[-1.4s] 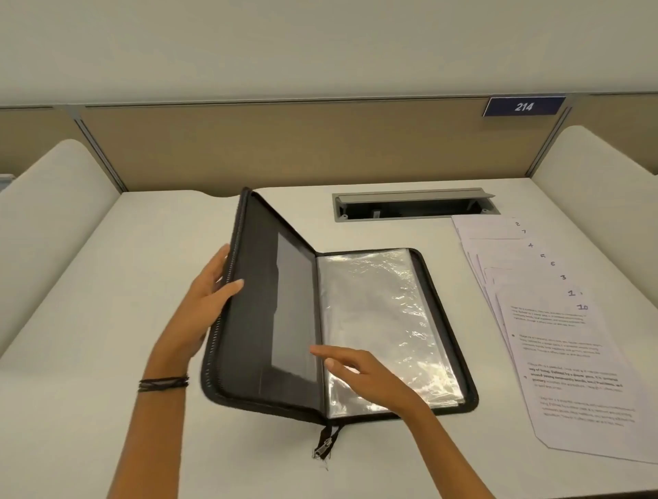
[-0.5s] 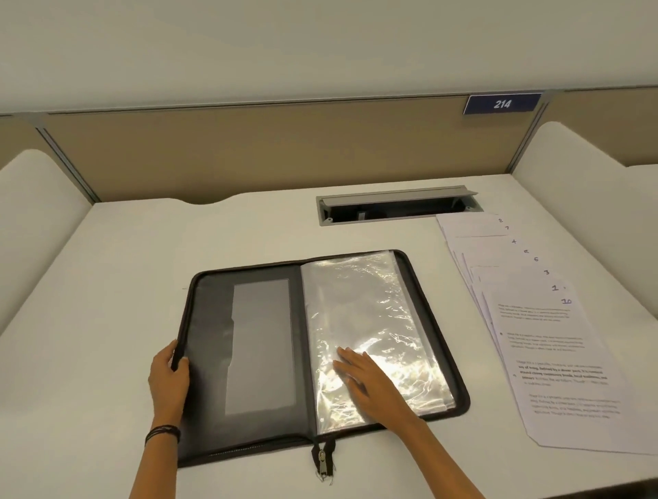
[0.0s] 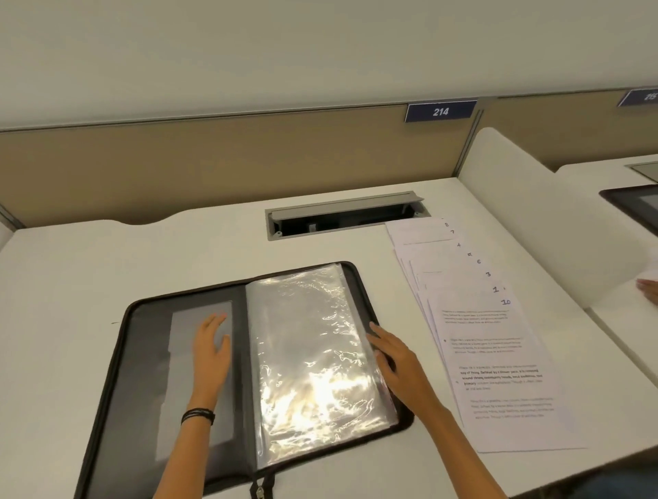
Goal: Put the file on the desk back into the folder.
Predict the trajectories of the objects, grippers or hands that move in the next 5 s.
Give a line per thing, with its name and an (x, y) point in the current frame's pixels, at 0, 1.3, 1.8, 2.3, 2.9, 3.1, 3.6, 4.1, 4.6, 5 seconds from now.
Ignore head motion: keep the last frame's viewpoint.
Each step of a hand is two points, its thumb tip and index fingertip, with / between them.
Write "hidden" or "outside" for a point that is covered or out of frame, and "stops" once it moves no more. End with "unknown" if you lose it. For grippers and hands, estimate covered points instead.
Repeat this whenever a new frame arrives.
printed sheet numbered 1: (473, 293) (473, 293) (473, 293) (473, 293) (471, 289) (472, 289) (467, 309) (462, 274) (445, 262) (364, 279)
left hand: (228, 336)/(227, 316) (428, 311)/(416, 290) (431, 312)/(418, 291) (431, 311)/(425, 292) (424, 298)/(421, 293) (429, 295)/(429, 297) (438, 266)/(438, 264) (424, 213)/(422, 214) (382, 210)/(386, 212) (297, 218)/(304, 221)
right hand: (375, 352)/(366, 330) (472, 337)/(460, 320) (471, 337)/(461, 320) (472, 337)/(461, 319) (471, 337)/(462, 318) (475, 334)/(466, 312) (485, 331)/(479, 307) (472, 327)/(461, 314) (448, 288)/(451, 266) (395, 296)/(392, 292)

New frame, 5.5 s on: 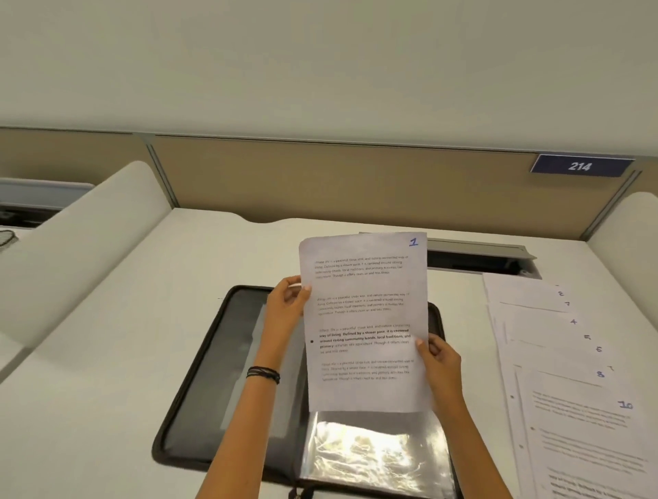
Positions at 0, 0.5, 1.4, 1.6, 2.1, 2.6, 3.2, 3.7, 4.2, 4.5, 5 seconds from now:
printed sheet numbered 1: (367, 322) (339, 298) (226, 297) (203, 295) (187, 278) (174, 266) (151, 289) stops
left hand: (308, 285)/(306, 280) (271, 329)/(274, 324) (176, 319)/(139, 306) (183, 317)/(173, 301) (175, 303)/(175, 303) (160, 290)/(157, 280) (157, 304)/(149, 290) (165, 314)/(161, 299) (138, 352)/(136, 333) (146, 342)/(139, 322) (260, 335)/(264, 315)
right hand: (416, 339)/(411, 333) (369, 325)/(365, 316) (248, 304)/(252, 292) (224, 297)/(244, 281) (188, 316)/(188, 300) (177, 302)/(174, 284) (220, 312)/(210, 296) (267, 350)/(260, 330) (281, 365)/(275, 342) (290, 361)/(294, 344) (389, 385)/(377, 360)

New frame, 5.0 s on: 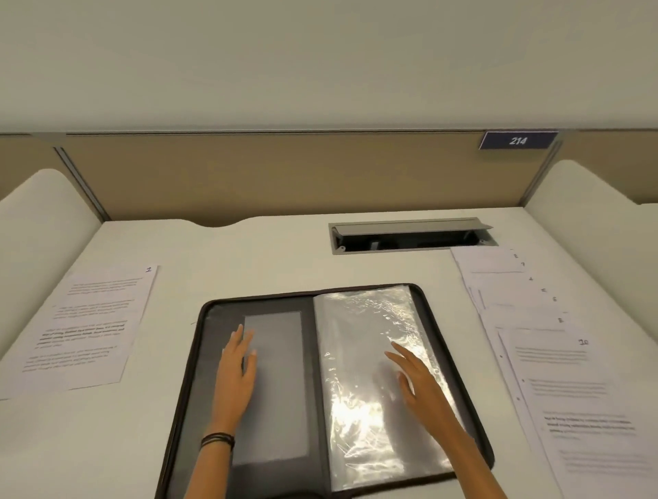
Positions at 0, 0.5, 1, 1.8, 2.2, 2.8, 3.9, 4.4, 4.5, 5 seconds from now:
printed sheet numbered 2: (485, 253) (485, 253) (485, 253) (485, 253) (485, 253) (485, 253) (495, 251) (503, 243) (506, 243) (501, 237)
left hand: (255, 352)/(254, 330) (352, 355)/(360, 336) (447, 355)/(462, 341) (487, 339)/(497, 323) (479, 305)/(483, 287) (462, 265)/(446, 253) (479, 242)/(478, 242) (490, 229)/(488, 232) (493, 229)/(492, 233) (497, 216)/(494, 219)
right hand: (400, 373)/(384, 351) (485, 376)/(477, 351) (539, 375)/(530, 352) (528, 334)/(516, 318) (497, 303)/(487, 289) (499, 297)/(484, 289) (501, 299)/(488, 287) (507, 279)/(497, 270) (500, 264)/(500, 248) (492, 262)/(487, 254)

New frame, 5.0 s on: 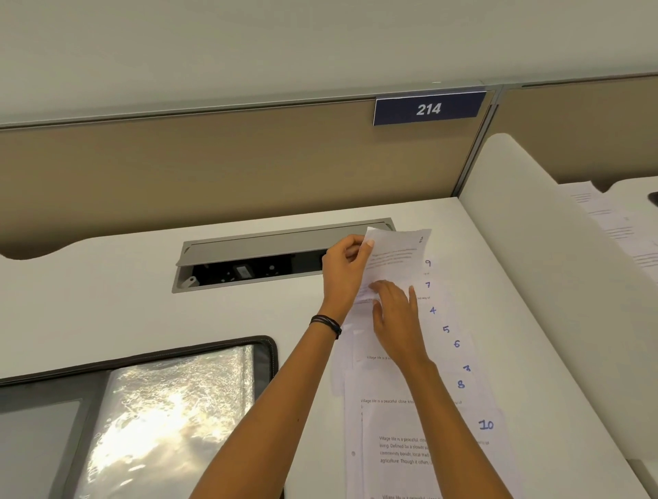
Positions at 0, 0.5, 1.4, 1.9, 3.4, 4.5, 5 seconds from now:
printed sheet numbered 2: (391, 262) (399, 237) (355, 319) (300, 383) (59, 381) outside outside
left hand: (369, 240)/(370, 241) (372, 208)/(378, 202) (170, 324)/(185, 329) outside outside outside outside
right hand: (374, 301)/(370, 287) (373, 316)/(372, 282) (383, 381)/(392, 355) (369, 461)/(364, 449) outside outside outside

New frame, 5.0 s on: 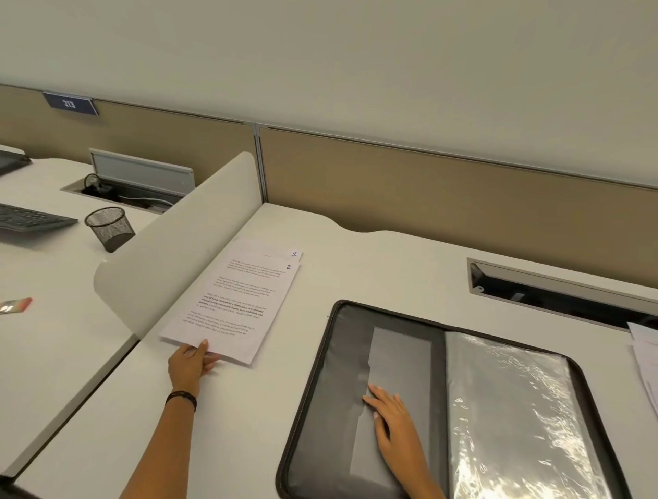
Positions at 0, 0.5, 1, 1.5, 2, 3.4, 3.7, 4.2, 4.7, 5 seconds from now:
left hand: (207, 342)/(205, 349) (197, 357)/(200, 362) (275, 361)/(262, 349) (422, 380)/(428, 365) (501, 416)/(525, 412) (589, 448)/(587, 430) (635, 444)/(651, 431) outside outside outside
right hand: (373, 410)/(361, 394) (376, 412)/(361, 394) (403, 431)/(391, 421) (508, 456)/(495, 444) (599, 486)/(582, 469) outside outside outside outside outside

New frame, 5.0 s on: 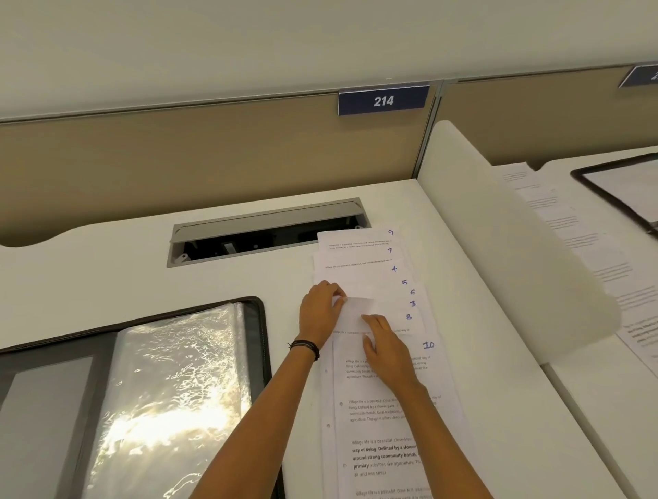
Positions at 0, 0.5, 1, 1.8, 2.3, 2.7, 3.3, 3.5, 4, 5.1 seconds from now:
printed sheet numbered 3: (375, 306) (367, 284) (360, 265) (302, 265) (237, 323) (204, 347) (199, 318) (126, 342) (19, 365) outside
left hand: (340, 293)/(341, 296) (339, 258)/(339, 260) (328, 237)/(329, 238) (258, 220)/(258, 222) (168, 245)/(158, 253) (55, 280)/(46, 289) outside outside outside outside
right hand: (365, 335)/(363, 314) (373, 343)/(371, 322) (390, 352)/(389, 329) (388, 352)/(384, 334) (326, 320)/(349, 285) (287, 327)/(285, 320) (225, 346)/(227, 337) (200, 358)/(194, 351) (82, 384)/(93, 359) outside

